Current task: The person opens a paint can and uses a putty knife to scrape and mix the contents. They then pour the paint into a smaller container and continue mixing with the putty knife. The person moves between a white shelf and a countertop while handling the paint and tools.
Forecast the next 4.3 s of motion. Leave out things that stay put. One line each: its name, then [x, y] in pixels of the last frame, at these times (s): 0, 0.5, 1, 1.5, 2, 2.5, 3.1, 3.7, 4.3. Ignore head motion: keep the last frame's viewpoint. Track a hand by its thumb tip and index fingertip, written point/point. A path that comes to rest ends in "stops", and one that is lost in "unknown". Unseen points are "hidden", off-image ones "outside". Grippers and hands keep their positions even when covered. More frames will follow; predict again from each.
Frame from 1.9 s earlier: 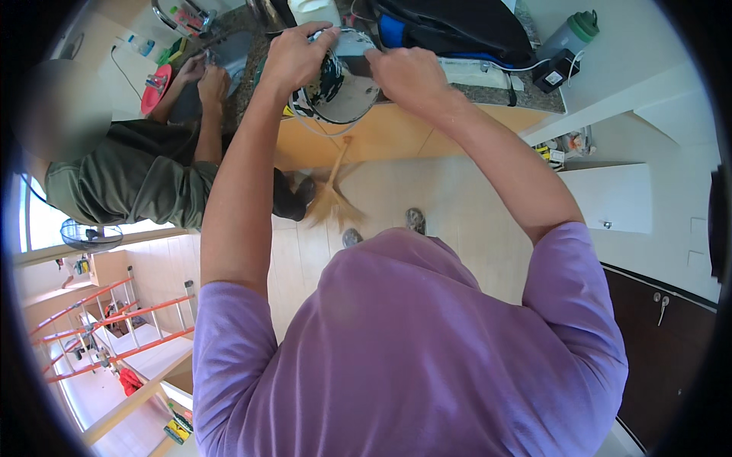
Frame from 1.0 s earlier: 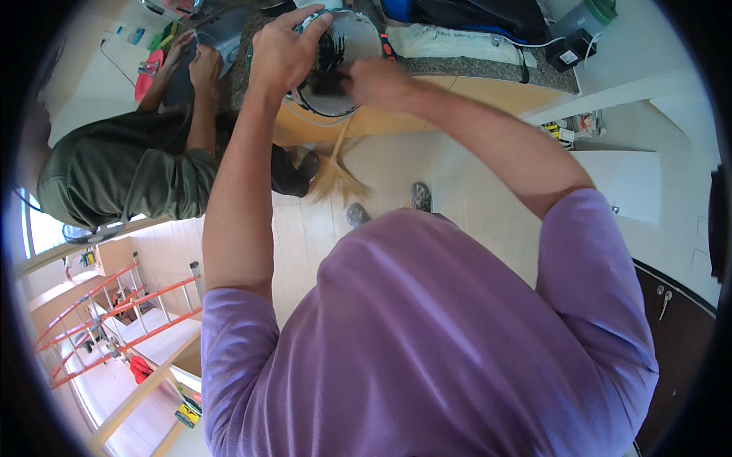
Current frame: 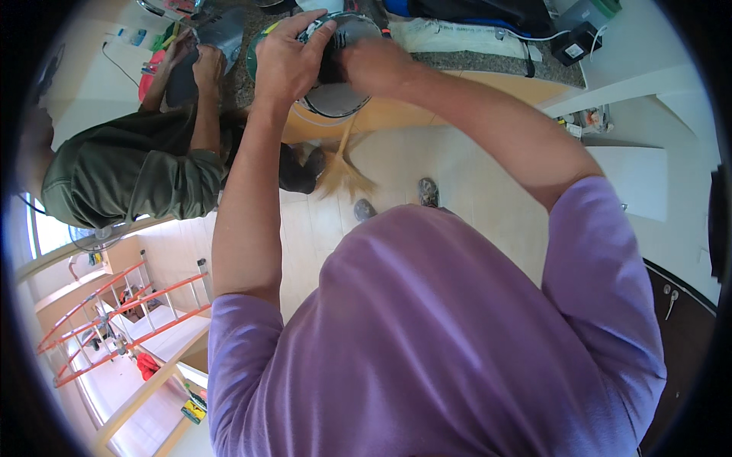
green and yellow paint can: [320, 63] [328, 57] [305, 62] [314, 60] [311, 62] [296, 72] [301, 76] stops
putty knife: [333, 70] [324, 80] [345, 46] [327, 80] [320, 86] [330, 60] [312, 103] [303, 98] [320, 79]
left hand: [325, 21]/[314, 7] [316, 23]/[305, 12] [292, 32]/[284, 21] [306, 31]/[296, 19] [288, 37]/[280, 26] [274, 51]/[266, 39] [275, 71]/[263, 56] [267, 87]/[251, 71] [280, 91]/[262, 75]
right hand: [357, 63]/[357, 63] [348, 76]/[348, 74] [358, 70]/[360, 61] [349, 78]/[350, 75] [345, 78]/[347, 74] [343, 75]/[347, 72] [333, 103]/[333, 98] [325, 106]/[324, 107] [328, 97]/[329, 96]

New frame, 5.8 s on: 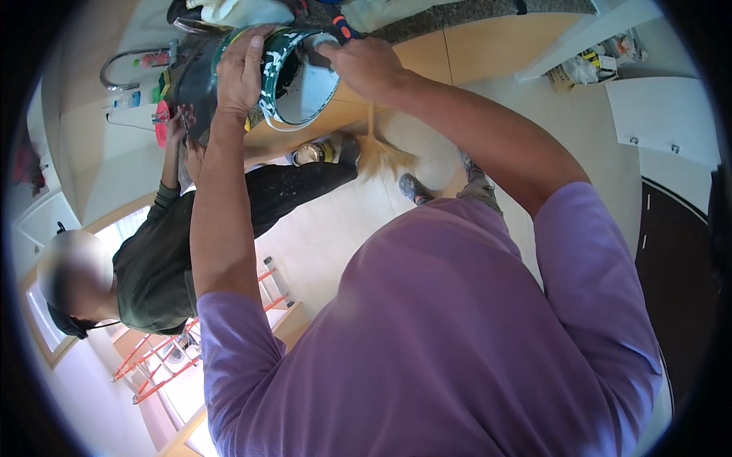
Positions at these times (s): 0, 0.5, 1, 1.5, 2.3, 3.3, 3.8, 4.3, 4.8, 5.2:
green and yellow paint can: [278, 72] [285, 68] [299, 69] [308, 67] [310, 60] [306, 65] [303, 67] [303, 66] [307, 68] [305, 71]
putty knife: [321, 55] [338, 51] [330, 89] [332, 90] [328, 67] [347, 40] [339, 41] [331, 56] [355, 79] [330, 97]
left hand: [258, 37]/[275, 26] [267, 28]/[283, 20] [279, 15]/[291, 16] [295, 28]/[303, 11] [287, 19]/[301, 6] [290, 27]/[300, 12] stops
right hand: [339, 64]/[324, 48] [355, 77]/[337, 59] [350, 99]/[335, 78] [360, 99]/[342, 76] [350, 75]/[335, 54] [356, 70]/[341, 48] [339, 68]/[333, 52] [350, 72]/[341, 55] [372, 97]/[362, 74] [361, 104]/[347, 83]

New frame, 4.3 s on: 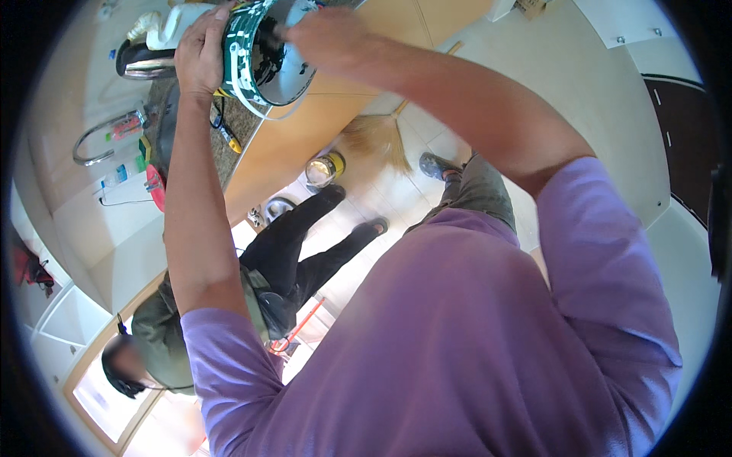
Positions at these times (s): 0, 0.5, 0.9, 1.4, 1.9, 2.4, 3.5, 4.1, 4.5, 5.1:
green and yellow paint can: [254, 50] [259, 50] [257, 54] [251, 57] [248, 64] [251, 55] [249, 67] [250, 69] [246, 72] [245, 74]
putty knife: [281, 32] [315, 43] [297, 74] [302, 54] [327, 28] [324, 72] [342, 73] [341, 86] [343, 42] [310, 45]
left hand: [217, 11]/[229, 1] [217, 17]/[230, 3] [220, 15]/[232, 0] [221, 14]/[227, 8] [218, 21]/[225, 13] [226, 15]/[231, 9] [209, 24]/[220, 14] [214, 24]/[225, 15] [207, 30]/[219, 20] [207, 40]/[218, 22]
right hand: [307, 39]/[291, 29] [342, 53]/[321, 35] [333, 67]/[310, 52] [339, 48]/[313, 36] [351, 57]/[330, 35] [352, 72]/[330, 46] [364, 73]/[345, 49] [360, 82]/[339, 57] [358, 68]/[348, 43] [328, 77]/[316, 55]

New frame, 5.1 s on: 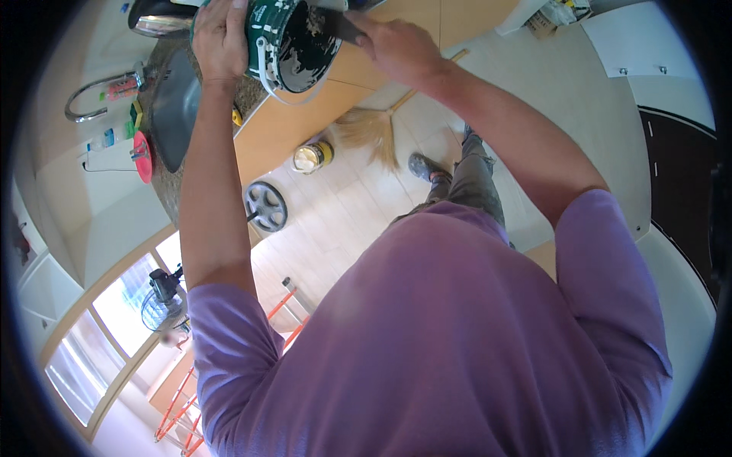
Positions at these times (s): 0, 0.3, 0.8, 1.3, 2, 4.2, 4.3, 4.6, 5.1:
putty knife: [340, 26] [327, 26] [308, 43] [306, 43] [330, 37] [330, 31] [327, 47] [328, 58] [334, 32]
left hand: outside [229, 9]/outside [229, 20]/outside [230, 27]/[237, 1] [247, 24]/outside [243, 46]/[235, 19] [241, 45]/[234, 17] [240, 35]/[237, 9] [245, 34]/[236, 10]
right hand: [352, 61]/[343, 37] [336, 51]/[326, 26] [331, 44]/[313, 27] [332, 44]/[308, 27] [344, 54]/[327, 29] [352, 60]/[330, 33] [354, 62]/[331, 34] [353, 59]/[332, 38] [357, 66]/[340, 41]

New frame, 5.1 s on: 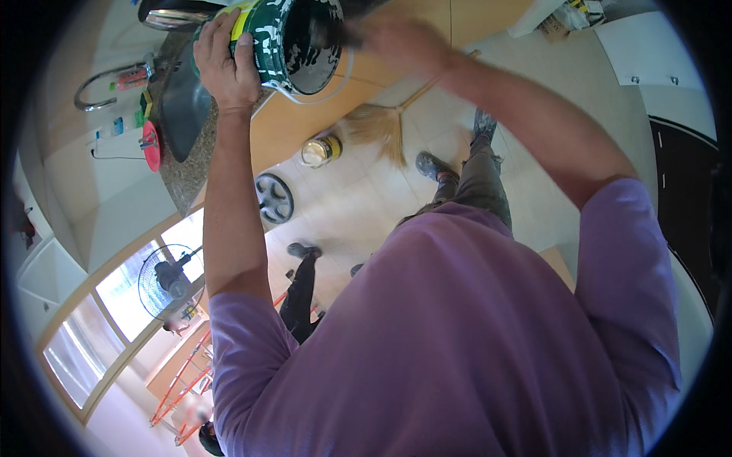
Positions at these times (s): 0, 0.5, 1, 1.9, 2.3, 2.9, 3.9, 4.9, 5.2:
putty knife: [337, 33] [338, 27] [340, 40] [353, 41] [370, 35] [359, 41] [355, 20] [361, 60] [369, 54]
right hand: [360, 66]/[343, 42] [351, 46]/[335, 24] [360, 53]/[339, 32] [380, 48]/[358, 26] [397, 47]/[383, 27] [386, 51]/[368, 31] [376, 37]/[356, 16] [382, 65]/[366, 40] [392, 59]/[376, 35]

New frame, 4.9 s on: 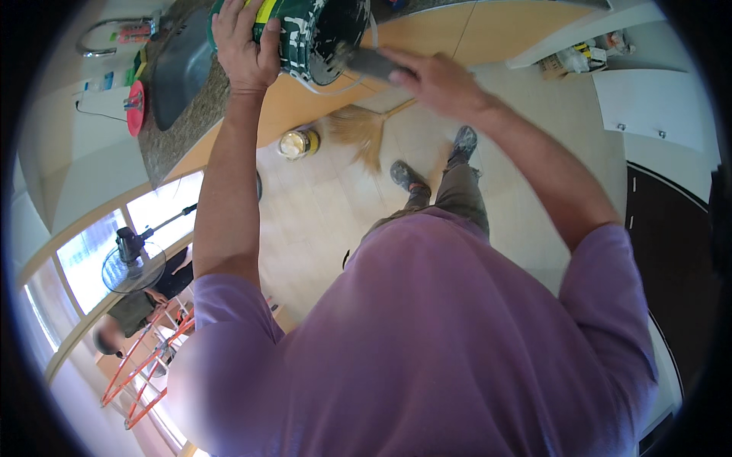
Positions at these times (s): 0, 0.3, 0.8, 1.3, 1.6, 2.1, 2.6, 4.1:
putty knife: [376, 64] [385, 60] [364, 76] [371, 47] [373, 38] [339, 67] [339, 50] [315, 53]
left hand: [280, 17]/outside [277, 17]/outside [275, 24]/outside [276, 32]/outside [269, 38]/[251, 6] [269, 49]/[249, 14] [257, 59]/[231, 26] [271, 47]/[253, 6]
right hand: [396, 73]/[387, 45] [407, 70]/[397, 43] [390, 79]/[377, 55] [389, 65]/[383, 42] [370, 74]/[364, 53] [354, 73]/[345, 54] [356, 59]/[345, 38] [330, 60]/[312, 46]

